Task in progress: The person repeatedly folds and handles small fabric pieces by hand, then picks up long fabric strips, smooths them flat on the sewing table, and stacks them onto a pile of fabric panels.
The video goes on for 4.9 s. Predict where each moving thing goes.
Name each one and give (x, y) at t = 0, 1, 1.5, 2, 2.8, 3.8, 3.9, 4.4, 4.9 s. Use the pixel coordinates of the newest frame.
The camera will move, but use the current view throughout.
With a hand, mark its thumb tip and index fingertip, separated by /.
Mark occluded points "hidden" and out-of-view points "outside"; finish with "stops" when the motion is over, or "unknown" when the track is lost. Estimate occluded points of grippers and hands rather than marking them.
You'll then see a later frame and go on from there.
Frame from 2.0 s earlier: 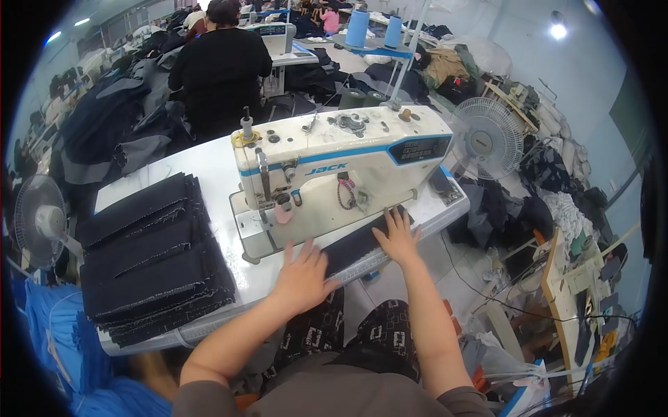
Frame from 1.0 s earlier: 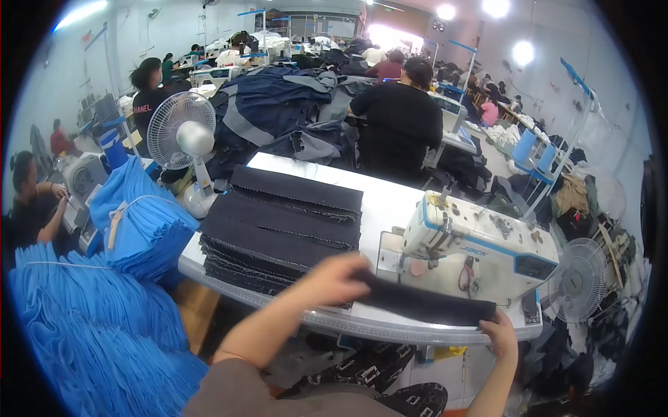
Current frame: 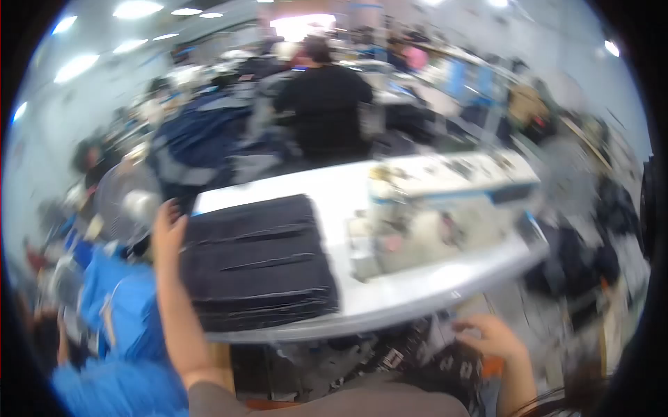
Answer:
dark denim strip with gray reverse: hidden (499, 401) (515, 403) (521, 346) (489, 376) (491, 373) (490, 373) (484, 373) (476, 366)
left hand: (184, 220)/(175, 202) (417, 294)/(422, 290) (415, 295)/(422, 291) (508, 352)/(516, 337) (481, 367)/(485, 357) (490, 363)/(492, 361) (489, 360)/(493, 358) (486, 363)/(493, 359) (477, 354)/(481, 353)
right hand: (461, 339)/(457, 322) (483, 405)/(501, 393) (523, 390)/(526, 384) (536, 347)/(541, 332) (506, 374)/(507, 362) (506, 375)/(506, 382) (508, 372)/(507, 380) (499, 373)/(498, 376) (480, 382)/(474, 369)

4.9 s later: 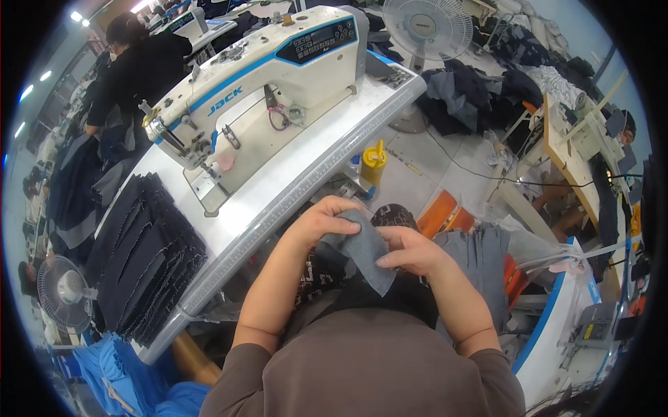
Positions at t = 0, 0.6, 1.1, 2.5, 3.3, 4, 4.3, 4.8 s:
dark denim strip with gray reverse: (364, 247) (368, 256) (426, 206) (413, 229) (409, 236) (399, 261) (389, 260) (388, 260)
left hand: (355, 232)/(363, 227) (360, 241)/(357, 230) (419, 249)/(398, 251) (405, 214)/(397, 211) (402, 220)/(395, 218) (393, 239)/(389, 231) (385, 236)/(380, 230) (383, 230)/(380, 233)
right hand: (380, 265)/(364, 251) (380, 302)/(369, 286) (428, 176)/(432, 165) (410, 211)/(422, 199) (412, 217)/(421, 206) (408, 240)/(413, 227) (425, 246)/(415, 229) (408, 236)/(408, 230)

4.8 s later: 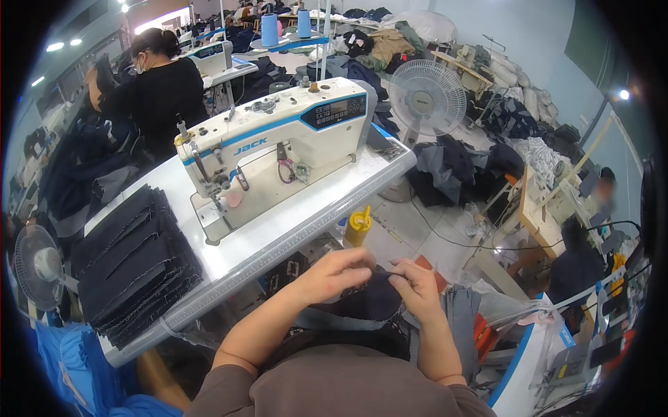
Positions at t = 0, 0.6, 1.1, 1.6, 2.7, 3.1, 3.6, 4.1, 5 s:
dark denim strip with gray reverse: (371, 298) (371, 298) (358, 234) (386, 299) (369, 285) (428, 257) (392, 278) (397, 278) (378, 290)
left hand: (370, 272)/(367, 275) (377, 287)/(378, 277) (324, 192)/(324, 175) (374, 285)/(383, 250) (361, 268)/(356, 259) (408, 299)/(398, 295) (397, 257)/(394, 252) (402, 259)/(398, 255) (378, 269)/(376, 261)
right hand: (388, 281)/(389, 277) (395, 278)/(391, 276) (396, 303)/(380, 285) (386, 291)/(378, 285) (379, 319)/(370, 304) (433, 231)/(440, 220) (404, 254)/(415, 245) (405, 256)/(418, 248) (408, 272)/(403, 259)

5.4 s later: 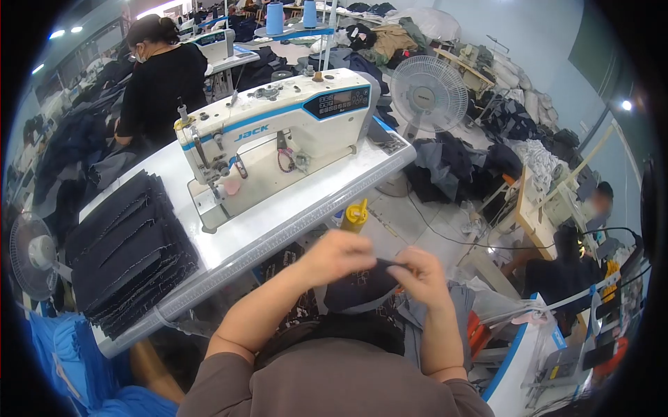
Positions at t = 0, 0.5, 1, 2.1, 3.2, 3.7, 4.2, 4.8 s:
dark denim strip with gray reverse: (362, 287) (368, 275) (399, 267) (311, 206) (310, 203) (302, 202) (311, 201) (315, 200)
left hand: (363, 256)/(357, 255) (383, 253)/(382, 249) (347, 279)/(358, 272) (251, 231)/(257, 216) (298, 244)/(295, 208) (298, 243)/(295, 208) (306, 222)/(302, 197) (311, 231)/(304, 196)
right hand: (396, 269)/(396, 266) (391, 264)/(390, 259) (442, 237)/(441, 227) (363, 164)/(368, 168) (346, 167)/(357, 164) (304, 202)/(313, 180) (313, 200)/(318, 179) (323, 191)/(337, 169)

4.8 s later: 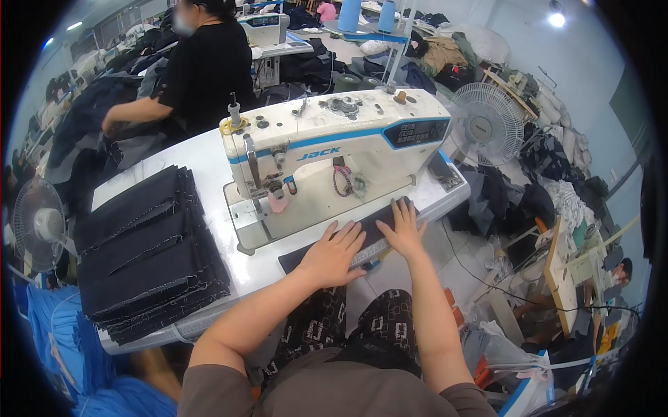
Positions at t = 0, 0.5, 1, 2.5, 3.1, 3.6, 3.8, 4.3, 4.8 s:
dark denim strip with gray reverse: (365, 229) (355, 233) (358, 232) (337, 249) (112, 219) (129, 201) stops
left hand: (363, 271)/(362, 232) (344, 284)/(343, 244) (345, 284)/(344, 243) (254, 291)/(245, 267) (60, 248)/(51, 230) (65, 249)/(54, 237) (120, 315)/(117, 279) (299, 258)/(304, 246) (296, 256)/(298, 248)
right hand: (378, 224)/(395, 201) (375, 227)/(393, 202) (376, 221)/(395, 201) (407, 224)/(406, 205) (166, 194)/(166, 162) (227, 251)/(222, 215) (353, 321)/(345, 305) (467, 373)/(474, 367) (459, 350)/(470, 344)

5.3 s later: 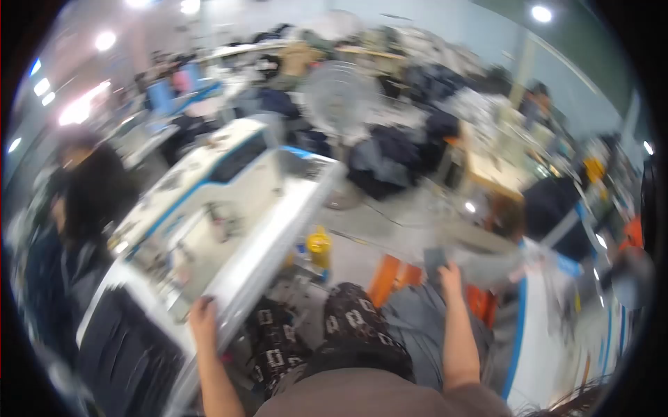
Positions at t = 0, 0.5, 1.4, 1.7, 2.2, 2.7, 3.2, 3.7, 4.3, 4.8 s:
dark denim strip with gray reverse: (434, 273) (372, 332) (354, 330) (351, 326) (345, 334) (344, 336) (324, 330) (322, 331) (327, 331) (357, 276)
left hand: (212, 306)/(213, 299) (337, 343)/(343, 310) (337, 332)/(341, 316) (329, 329)/(328, 322) (331, 331)/(332, 322) (336, 345)/(341, 334) (316, 324)/(321, 320) (317, 320)/(311, 313) (316, 319)/(313, 311) (348, 318)/(339, 320)
right hand: (440, 270)/(439, 261) (383, 320)/(351, 342) (359, 319)/(356, 308) (356, 317)/(353, 311) (345, 333)/(340, 313) (341, 325)/(345, 323) (335, 341)/(324, 333) (334, 365)/(322, 355) (340, 363)/(329, 353) (360, 265)/(358, 254)

